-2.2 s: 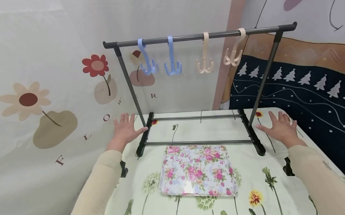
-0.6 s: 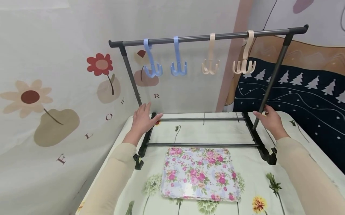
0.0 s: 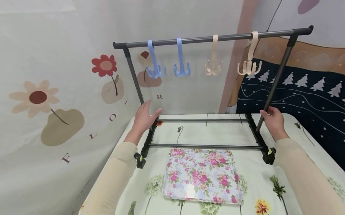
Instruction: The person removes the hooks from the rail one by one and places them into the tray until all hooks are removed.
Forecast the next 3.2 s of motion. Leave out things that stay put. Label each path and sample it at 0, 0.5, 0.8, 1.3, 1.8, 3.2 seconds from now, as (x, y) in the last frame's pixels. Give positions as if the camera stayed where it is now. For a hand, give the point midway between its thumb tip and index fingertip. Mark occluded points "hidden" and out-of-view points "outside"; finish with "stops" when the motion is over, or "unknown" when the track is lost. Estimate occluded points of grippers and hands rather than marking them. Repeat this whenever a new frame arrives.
left hand: (150, 104) (146, 94) (145, 84) (144, 66) (144, 56) (149, 56)

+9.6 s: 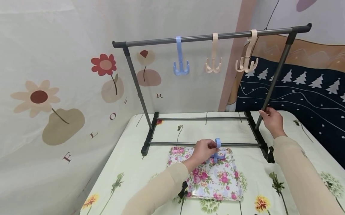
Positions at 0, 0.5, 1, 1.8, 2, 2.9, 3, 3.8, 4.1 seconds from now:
left hand: (214, 149) (208, 147) (199, 132) (180, 104) (177, 98) (169, 74) (168, 70) (172, 54) (173, 52)

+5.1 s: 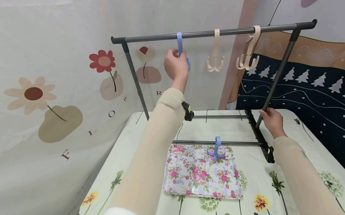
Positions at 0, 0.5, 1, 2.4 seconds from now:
blue plastic multi-prong hook: (181, 54) (181, 54) (180, 53) (177, 42)
left hand: (176, 50) (177, 50) (177, 50) (173, 38)

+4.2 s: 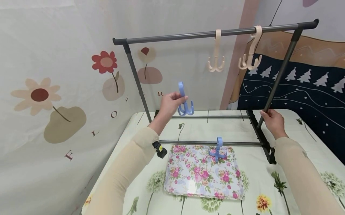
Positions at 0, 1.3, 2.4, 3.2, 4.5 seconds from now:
blue plastic multi-prong hook: (184, 100) (190, 137) (192, 147) stops
left hand: (181, 98) (188, 135) (189, 145) (184, 140) (141, 108)

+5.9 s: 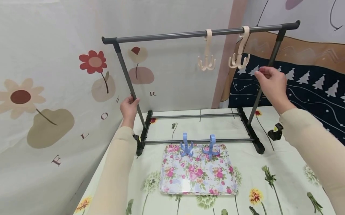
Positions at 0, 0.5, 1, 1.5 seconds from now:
right hand: (254, 69) (247, 46) (237, 45) (235, 45)

